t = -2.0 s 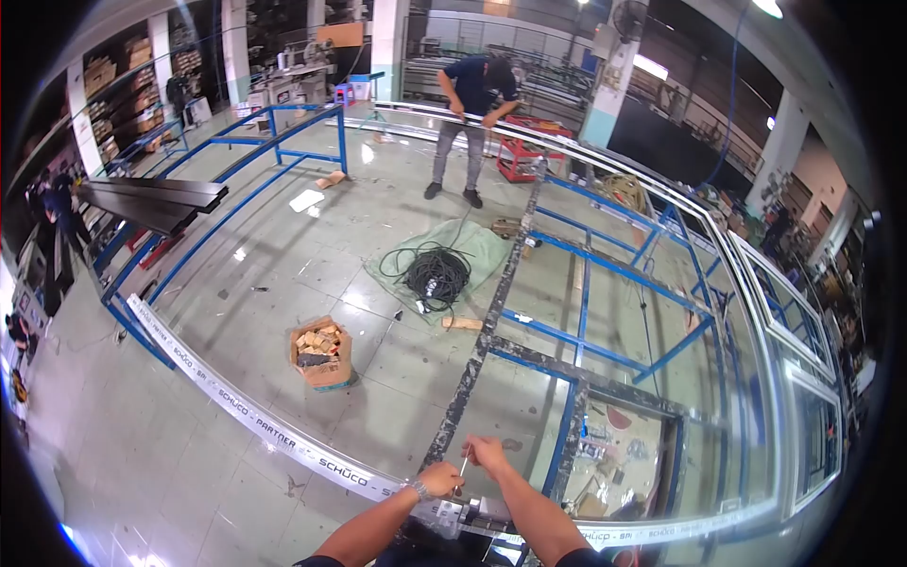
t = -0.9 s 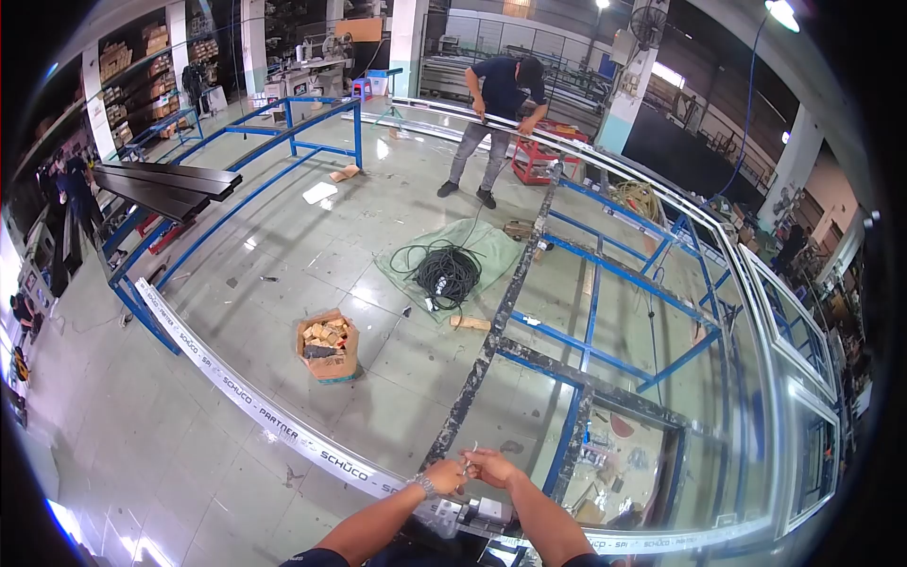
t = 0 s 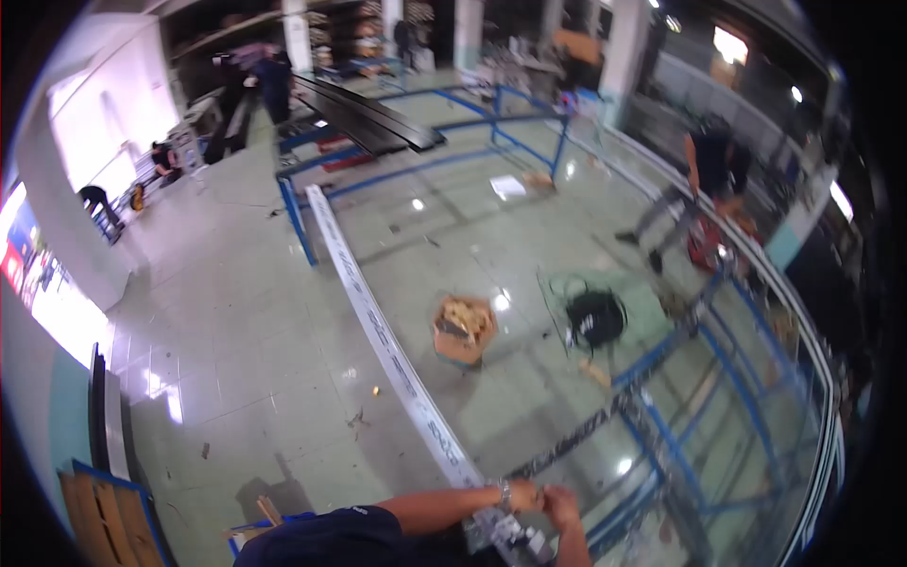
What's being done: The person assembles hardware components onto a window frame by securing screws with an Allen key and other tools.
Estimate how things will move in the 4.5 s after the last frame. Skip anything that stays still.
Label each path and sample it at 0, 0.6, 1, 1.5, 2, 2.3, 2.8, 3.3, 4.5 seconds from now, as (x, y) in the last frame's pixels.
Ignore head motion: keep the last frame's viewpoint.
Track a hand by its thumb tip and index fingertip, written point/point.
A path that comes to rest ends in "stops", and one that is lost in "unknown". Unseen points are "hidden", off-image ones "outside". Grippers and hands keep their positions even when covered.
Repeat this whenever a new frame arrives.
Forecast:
silver L-shaped Allen key: (543, 493) (542, 495) (582, 495) (608, 538) (601, 550) (588, 542) (590, 539) (582, 544) (583, 545)
left hand: (533, 507)/(528, 508) (521, 495)/(518, 497) (542, 498)/(544, 497) (576, 538)/(579, 534) outside/(571, 563) (566, 563)/(562, 559) (576, 557)/(568, 555) (573, 556)/(563, 555) (578, 553)/(571, 552)
right hand: (548, 485)/(544, 491) (549, 485)/(544, 492) (600, 486)/(590, 488) (633, 535)/(625, 531) (616, 541)/(607, 544) (599, 533)/(590, 537) (595, 534)/(591, 542) (589, 532)/(588, 539) (598, 532)/(588, 530)

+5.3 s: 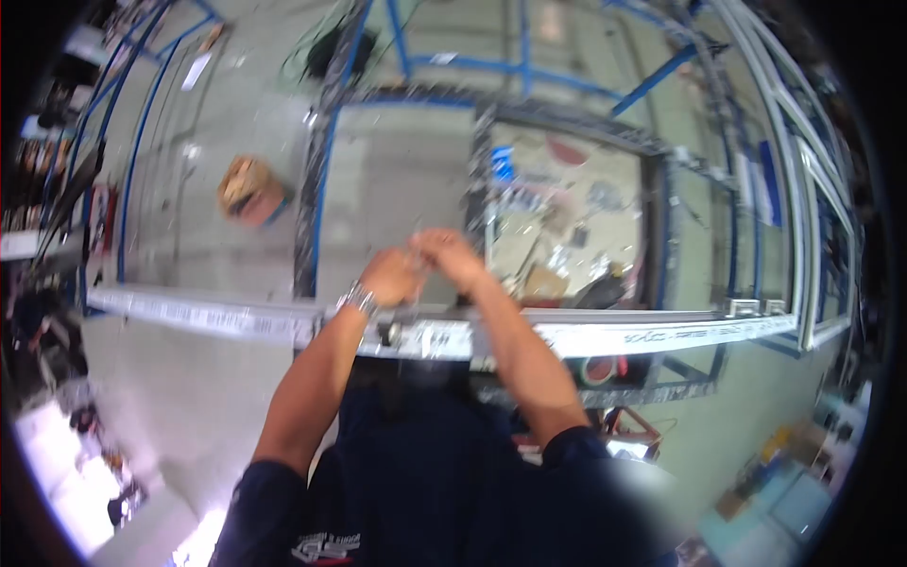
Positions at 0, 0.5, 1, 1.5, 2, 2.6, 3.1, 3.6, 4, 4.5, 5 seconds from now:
right hand: (413, 241)/(414, 250) (406, 238)/(411, 249) (403, 239)/(412, 250) (408, 237)/(414, 246) (412, 239)/(416, 245) (411, 236)/(417, 244) (411, 237)/(417, 245) (410, 220)/(417, 217) (408, 219)/(408, 230) (408, 222)/(419, 237) (411, 217)/(418, 241)

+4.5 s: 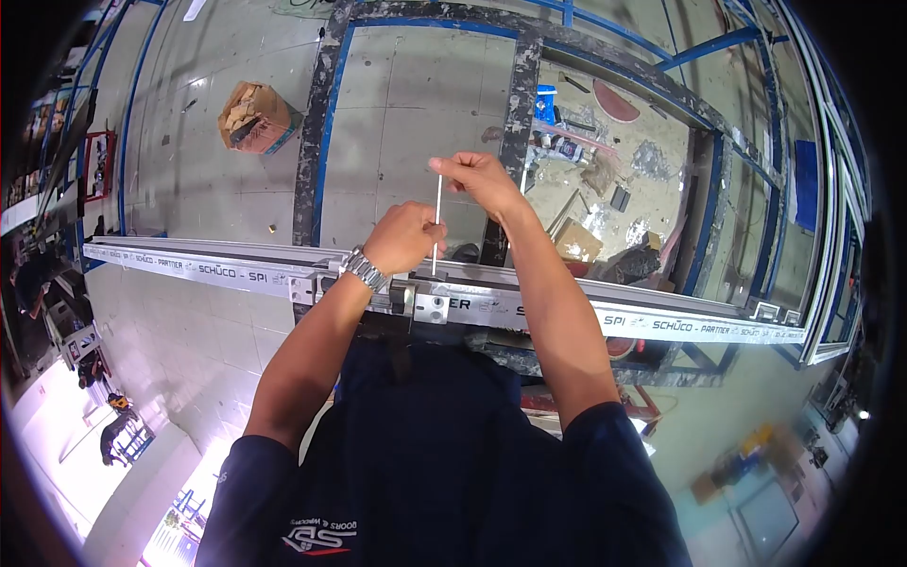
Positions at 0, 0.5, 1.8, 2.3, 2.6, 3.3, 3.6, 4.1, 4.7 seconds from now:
right hand: (433, 163)/(444, 180) (439, 158)/(445, 187) (448, 156)/(446, 176) (446, 167)/(434, 179) (441, 176)/(431, 181) (434, 160)/(425, 168) (426, 172)/(433, 176) (450, 167)/(422, 176) (426, 158)/(425, 183)

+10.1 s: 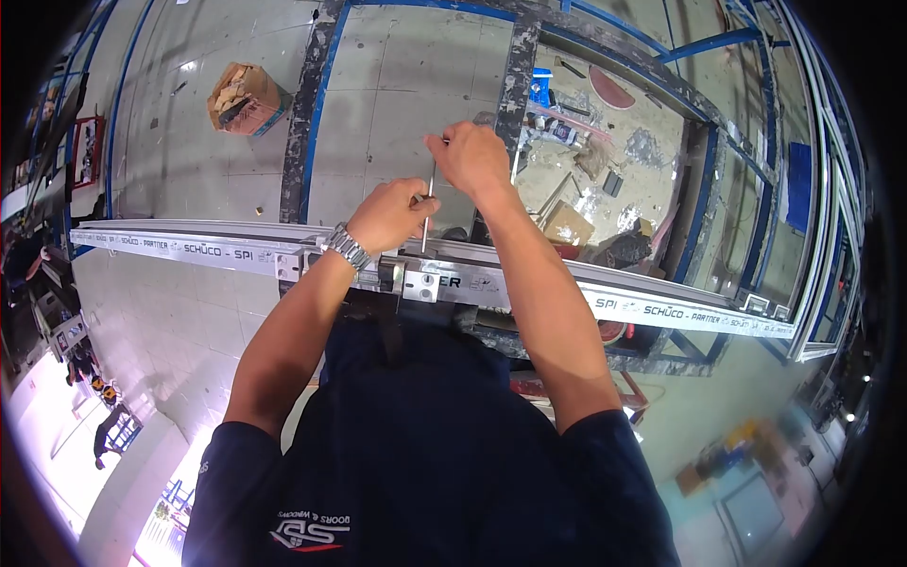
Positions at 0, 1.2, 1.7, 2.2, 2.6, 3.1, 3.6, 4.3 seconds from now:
silver L-shaped Allen key: (429, 198) (428, 199) (420, 170) (309, 175) (311, 173) (307, 180) (318, 177) (317, 176)
left hand: (436, 206)/(428, 211) (433, 207)/(419, 220) (422, 189)/(408, 200) (311, 196)/(298, 205) (311, 197)/(302, 207) (310, 200)/(302, 208) (318, 205)/(324, 193) (321, 204)/(320, 210)
right hand: (429, 142)/(449, 144) (430, 133)/(418, 129) (424, 110)/(423, 120) (315, 134)/(321, 143) (317, 131)/(318, 140) (308, 137)/(309, 148) (315, 147)/(319, 150) (314, 141)/(316, 146)

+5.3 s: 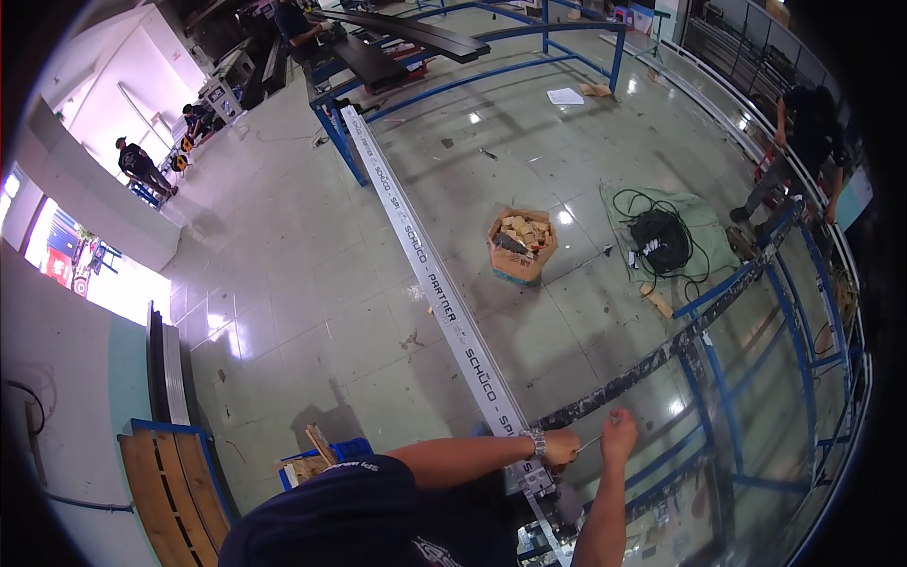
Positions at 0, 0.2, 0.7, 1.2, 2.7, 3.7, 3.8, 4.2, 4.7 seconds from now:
right hand: (610, 415)/(613, 414) (611, 423)/(605, 422) (606, 427)/(609, 434) (608, 424)/(602, 444) (613, 422)/(605, 419) (617, 421)/(603, 429) (615, 420)/(603, 431) (622, 420)/(608, 422) (605, 426)/(592, 424)

